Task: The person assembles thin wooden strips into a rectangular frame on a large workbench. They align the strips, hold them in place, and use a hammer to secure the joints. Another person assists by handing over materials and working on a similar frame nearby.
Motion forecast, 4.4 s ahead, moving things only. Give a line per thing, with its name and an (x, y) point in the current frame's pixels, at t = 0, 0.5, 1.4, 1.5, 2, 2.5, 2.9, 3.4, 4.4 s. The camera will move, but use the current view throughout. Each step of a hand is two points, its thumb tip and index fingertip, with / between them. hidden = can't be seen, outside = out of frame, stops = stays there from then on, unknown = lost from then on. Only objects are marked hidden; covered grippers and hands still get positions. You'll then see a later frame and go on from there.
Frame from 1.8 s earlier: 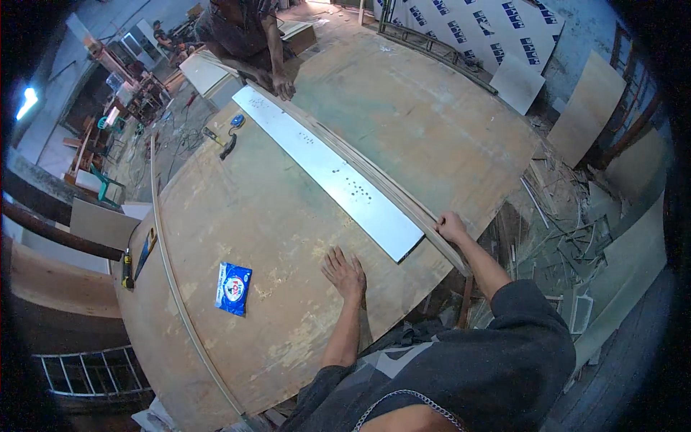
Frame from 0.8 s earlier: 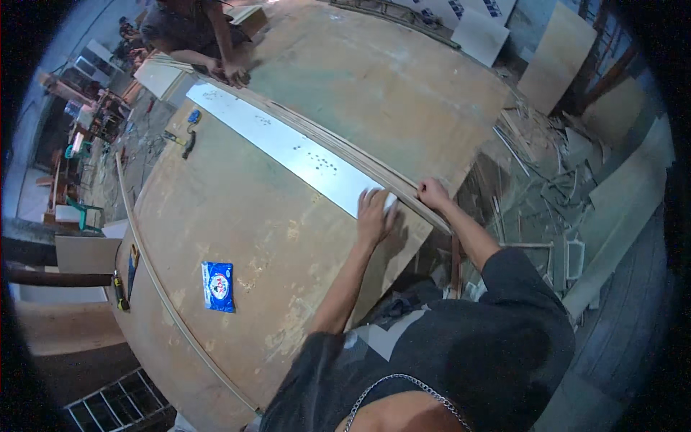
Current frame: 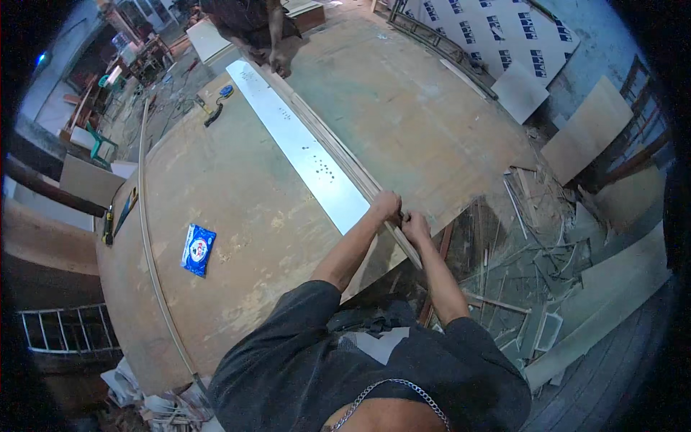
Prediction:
pair of short wooden strips: (336, 141) (337, 103) (461, 25) stops
left hand: (396, 217)/(393, 211) (396, 218)/(393, 213) (311, 290)/(289, 286) stops
right hand: (406, 220)/(408, 221) (404, 219)/(407, 217) (456, 286)/(455, 293) (447, 290)/(449, 295) (444, 306)/(446, 309) (436, 304)/(439, 306) (444, 308)/(447, 310) (444, 306)/(447, 309) (431, 310)/(434, 313)

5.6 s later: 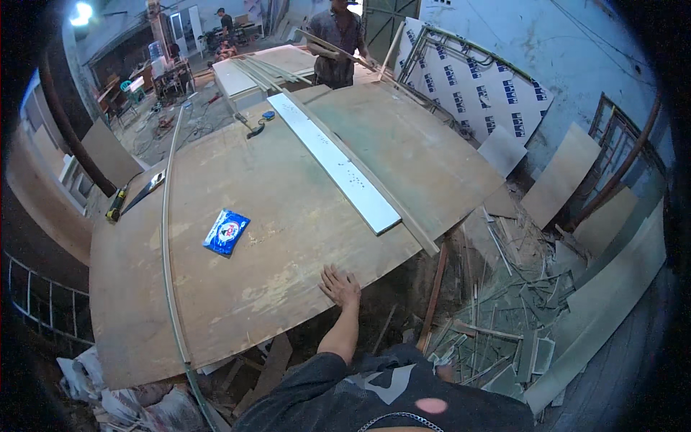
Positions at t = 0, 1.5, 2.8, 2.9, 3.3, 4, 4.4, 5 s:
long wooden strip with green end: (168, 281) (168, 281) (168, 281) (168, 281) (168, 281) (198, 297) (205, 290) (250, 267)
left hand: (351, 274)/(334, 265) (347, 276)/(319, 268) (319, 329)/(307, 329) (301, 364)/(287, 366) outside outside (283, 420)/(305, 422) (336, 377)/(356, 375)
right hand: (439, 368)/(439, 369) (452, 330)/(451, 334) (443, 328)/(446, 329) (436, 326)/(440, 326) (382, 327)/(385, 326) (226, 348)/(230, 345) (309, 366)/(309, 364) (411, 394)/(388, 382)

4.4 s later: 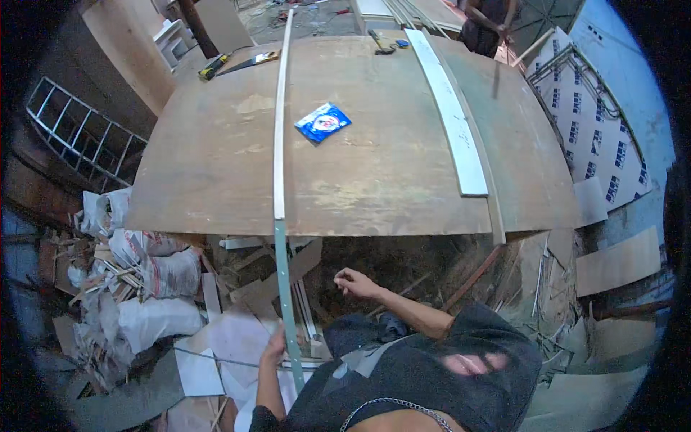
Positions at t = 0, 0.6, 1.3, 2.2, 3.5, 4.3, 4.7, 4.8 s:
long wooden strip with green end: (279, 162) (343, 161) (365, 164) (459, 142) (491, 95) (519, 94) (515, 84) (512, 81)
left hand: (280, 318)/(297, 331) (357, 302)/(375, 311) (369, 294)/(391, 299) (486, 237)/(493, 235) (449, 225)/(451, 226) (467, 240)/(466, 241) (457, 228)/(457, 229) (454, 226)/(455, 227)
right hand: (337, 280)/(336, 278) (408, 357)/(394, 334) (402, 381)/(408, 342) (518, 293)/(519, 263) (557, 205)/(553, 190) (565, 191)/(560, 178) (573, 175)/(570, 162) (575, 168)/(573, 155)

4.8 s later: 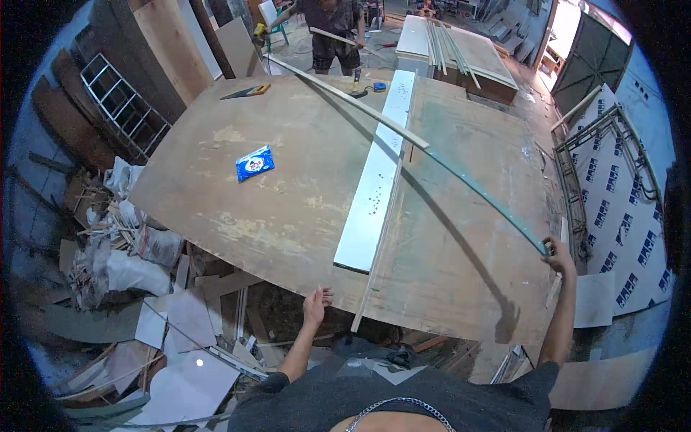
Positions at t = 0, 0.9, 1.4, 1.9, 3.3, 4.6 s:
long wooden strip with green end: (399, 130) (424, 111) (407, 96) (410, 105) (446, 144) (446, 144)
left hand: (317, 288)/(328, 289) (299, 292)/(309, 294) (295, 343)/(304, 341) (306, 361)/(315, 358) (369, 319)/(373, 317) (530, 371)/(527, 367)
right hand: (543, 261)/(545, 242) (565, 210)/(564, 194) (535, 177)/(535, 168) (529, 195)/(528, 190) (399, 426)/(404, 426) (479, 428)/(479, 427)

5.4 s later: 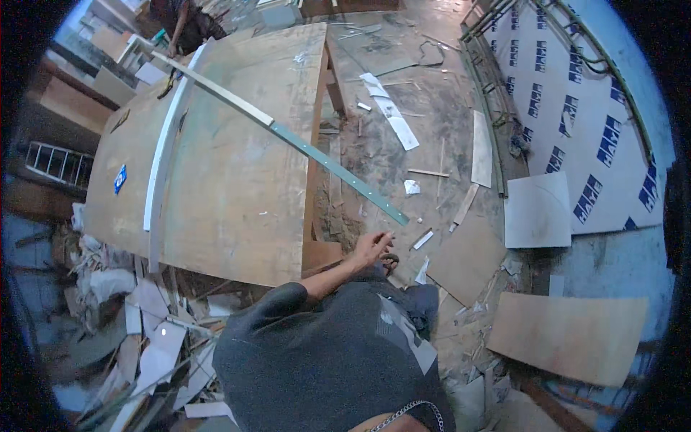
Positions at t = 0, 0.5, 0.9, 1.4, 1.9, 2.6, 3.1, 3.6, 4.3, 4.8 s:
long wooden strip with green end: (243, 106) (257, 95) (260, 85) (282, 64) (298, 49) (287, 46) (287, 46) (287, 46) (288, 42) (263, 49)
left hand: (389, 235)/(390, 239) (373, 208)/(387, 205) (393, 190)/(406, 185) (429, 125)/(439, 123) (435, 83)/(447, 87) (396, 101)/(410, 107) (383, 183)/(383, 190) (405, 168)/(403, 176) (417, 186)/(413, 190) (393, 128)/(393, 133)
right hand: (429, 337)/(428, 335) (477, 257)/(477, 256) (497, 282)/(495, 283) (505, 263)/(504, 262) (489, 239)/(488, 238) (474, 187)/(473, 188) (493, 126)/(492, 127) (474, 93)/(474, 96) (443, 51)/(436, 59) (408, 62)/(407, 59)

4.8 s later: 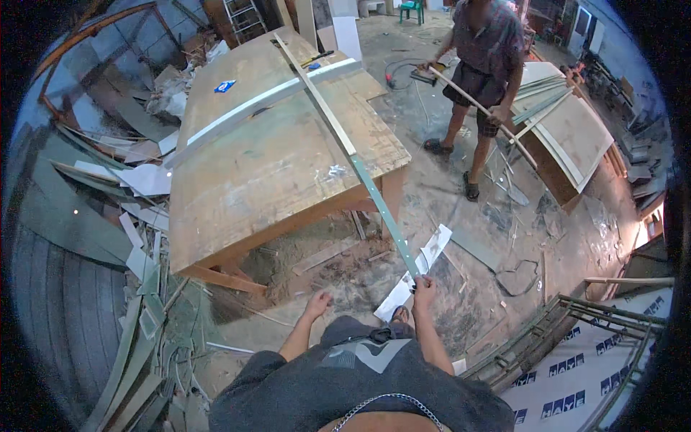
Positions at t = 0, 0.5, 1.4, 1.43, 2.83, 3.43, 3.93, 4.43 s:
long wooden strip with green end: (336, 126) (335, 126) (323, 129) (319, 128) (341, 92) (335, 92) (343, 89) (340, 86)
left hand: (323, 298)/(324, 299) (313, 345)/(311, 349) (355, 206)/(365, 213) (354, 204)/(363, 210) (376, 134)/(384, 142) (367, 137)/(374, 138) (373, 150)/(384, 155) (390, 159)/(397, 161)
right hand: (411, 278)/(419, 274) (426, 278)/(434, 269) (388, 307)/(395, 301) (388, 306)/(393, 301) (416, 206)/(417, 206) (410, 205)/(418, 194) (412, 210)/(422, 195) (420, 217)/(427, 202)

